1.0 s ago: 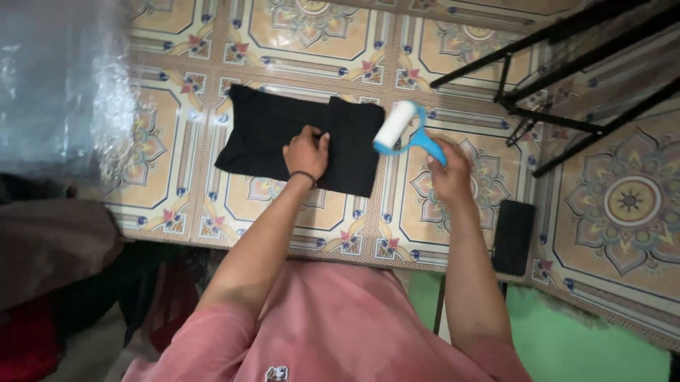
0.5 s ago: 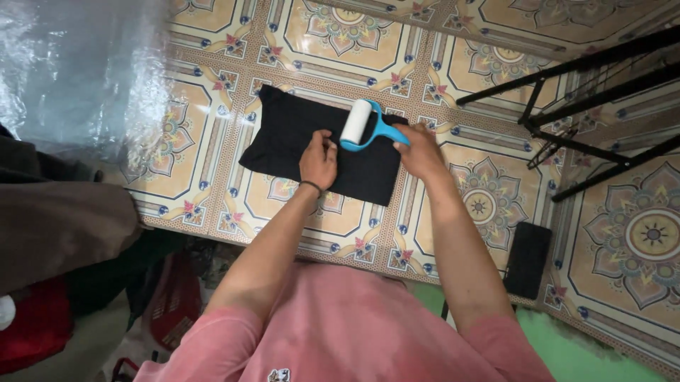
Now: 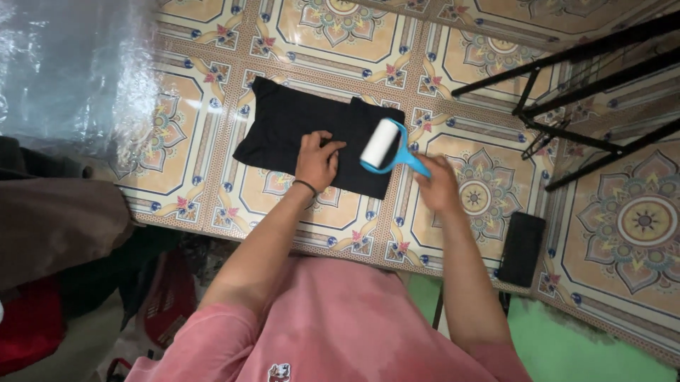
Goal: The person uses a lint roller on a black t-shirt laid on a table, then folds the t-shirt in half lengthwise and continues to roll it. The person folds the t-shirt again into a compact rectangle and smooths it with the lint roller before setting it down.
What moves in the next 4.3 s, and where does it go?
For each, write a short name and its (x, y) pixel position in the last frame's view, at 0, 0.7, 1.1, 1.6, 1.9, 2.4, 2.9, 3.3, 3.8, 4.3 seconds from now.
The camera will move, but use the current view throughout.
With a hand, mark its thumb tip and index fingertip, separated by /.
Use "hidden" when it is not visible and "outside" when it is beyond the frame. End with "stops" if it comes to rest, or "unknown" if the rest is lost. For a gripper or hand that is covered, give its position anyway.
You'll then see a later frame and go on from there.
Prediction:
black t-shirt: (319, 136) (319, 137) (317, 137) (320, 136) (320, 136) (317, 133) (278, 123) (300, 125) (356, 136) (359, 136)
blue and white lint roller: (393, 152) (338, 163) (431, 130) (465, 138) stops
left hand: (335, 152)/(342, 146) (309, 134)/(319, 129) (344, 163)/(345, 145) (347, 153)/(341, 136) (343, 154)/(342, 150) (357, 147)/(348, 144) (262, 105)/(254, 101) (284, 123)/(269, 125) (321, 157)/(317, 164) (326, 130)/(320, 131)
right hand: (416, 174)/(414, 155) (368, 179)/(361, 163) (440, 165)/(446, 146) (382, 160)/(402, 146) (382, 152)/(402, 140) (366, 138)/(379, 134) (314, 165)/(315, 148) (347, 156)/(357, 142) (394, 156)/(407, 155) (388, 156)/(397, 155)

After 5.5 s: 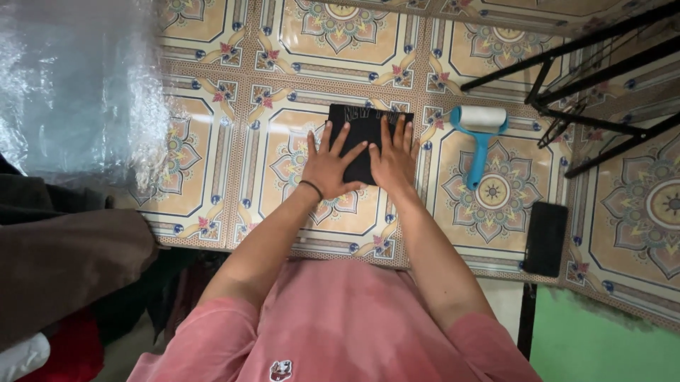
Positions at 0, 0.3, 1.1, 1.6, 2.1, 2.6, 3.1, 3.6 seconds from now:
blue and white lint roller: (480, 134) (480, 134) (447, 133) (387, 113) (378, 143) (344, 135) (416, 163) (489, 130)
left hand: (363, 183)/(365, 144) (374, 176)/(373, 137) (344, 148)/(338, 136) (335, 153)/(327, 153) (324, 150)/(324, 152) (300, 151)/(299, 139) (345, 168)/(339, 157) (347, 137)/(319, 120)
right hand: (372, 144)/(385, 117) (387, 167)/(391, 150) (443, 166)/(459, 139) (392, 145)/(396, 119) (412, 161)/(401, 138) (372, 160)/(368, 137) (449, 176)/(441, 156) (454, 157)/(484, 141)

